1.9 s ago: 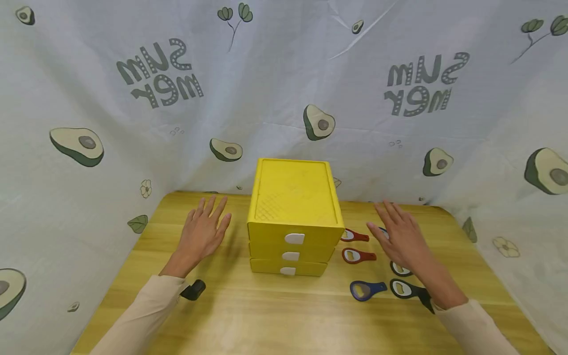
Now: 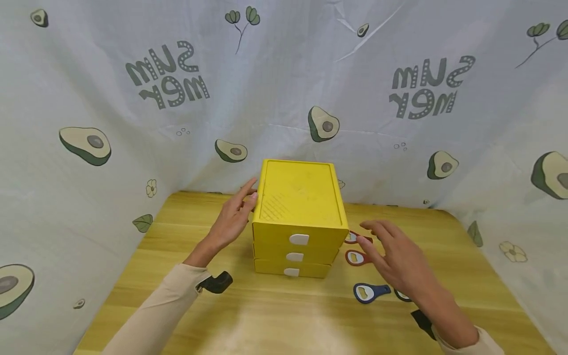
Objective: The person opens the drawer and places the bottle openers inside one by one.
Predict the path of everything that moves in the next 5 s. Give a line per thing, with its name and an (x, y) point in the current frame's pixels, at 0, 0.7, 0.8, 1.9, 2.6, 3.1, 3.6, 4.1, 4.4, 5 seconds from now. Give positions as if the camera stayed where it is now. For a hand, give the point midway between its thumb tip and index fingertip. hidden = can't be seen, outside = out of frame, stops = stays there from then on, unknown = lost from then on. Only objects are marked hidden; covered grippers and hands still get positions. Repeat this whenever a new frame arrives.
yellow drawer with white handle: (300, 237) (300, 237) (300, 237) (298, 237) (298, 239) (298, 242) (299, 247) (299, 254) (299, 258) (299, 264)
right hand: (371, 235) (353, 249) (350, 250) (318, 245) (318, 246) (318, 254) (316, 264) (317, 279) (317, 287) (319, 304)

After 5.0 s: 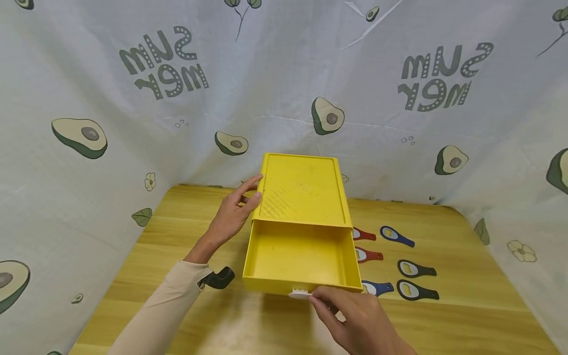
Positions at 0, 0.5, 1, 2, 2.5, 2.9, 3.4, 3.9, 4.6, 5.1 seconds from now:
right hand: (321, 308) (320, 321) (325, 321) (379, 295) (380, 279) (386, 278) (388, 288) stops

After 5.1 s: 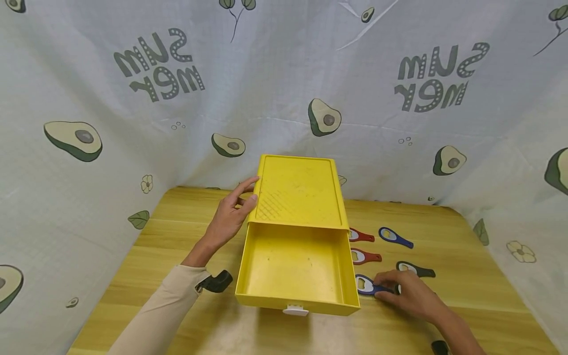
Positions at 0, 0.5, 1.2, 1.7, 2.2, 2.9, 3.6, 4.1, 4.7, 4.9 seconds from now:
blue bottle opener: (371, 287) (372, 274) (379, 246) (376, 237) (366, 232) (332, 247) (293, 263) (279, 269) (267, 277) (267, 277)
right hand: (384, 293) (387, 280) (398, 254) (395, 247) (387, 242) (352, 255) (309, 269) (294, 274) (283, 277) (286, 274)

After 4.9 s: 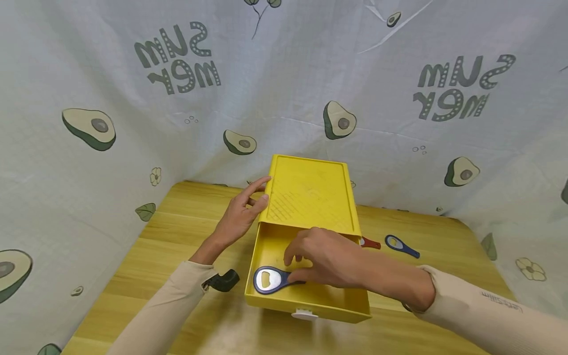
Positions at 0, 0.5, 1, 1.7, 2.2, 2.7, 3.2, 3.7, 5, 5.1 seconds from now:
black bottle opener: (408, 308) (408, 308) (408, 308) (408, 308) (408, 308) (408, 308) (408, 308) (421, 302) stops
right hand: (298, 277) (319, 261) (358, 234) (394, 227) (405, 245) (420, 275) (429, 296) (431, 307) stops

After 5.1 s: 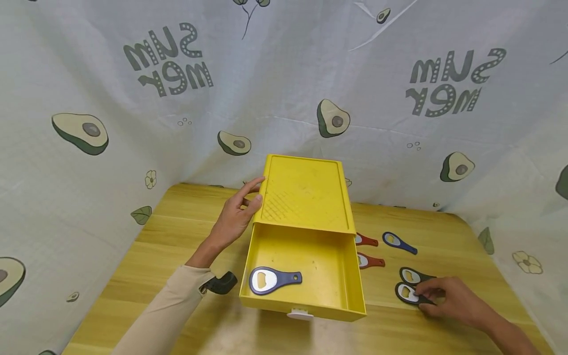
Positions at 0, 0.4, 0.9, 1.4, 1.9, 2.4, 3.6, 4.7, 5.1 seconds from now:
black bottle opener: (414, 296) (413, 283) (410, 265) (405, 251) (401, 245) (392, 242) (337, 248) (318, 261) (315, 263)
right hand: (431, 305) (429, 293) (428, 274) (422, 262) (418, 256) (410, 255) (356, 260) (331, 272) (331, 269)

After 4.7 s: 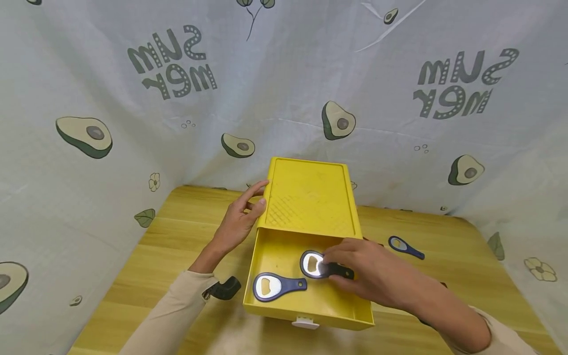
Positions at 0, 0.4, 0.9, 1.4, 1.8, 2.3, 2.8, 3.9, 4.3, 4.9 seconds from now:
yellow drawer with white handle: (307, 280) (307, 280) (307, 280) (307, 280) (307, 280) (307, 281) (308, 276) (308, 253) (308, 245) (308, 244)
right hand: (337, 278) (337, 275) (353, 303) (341, 348) (329, 351) (323, 343) (323, 329) (326, 268) (326, 257) (325, 256)

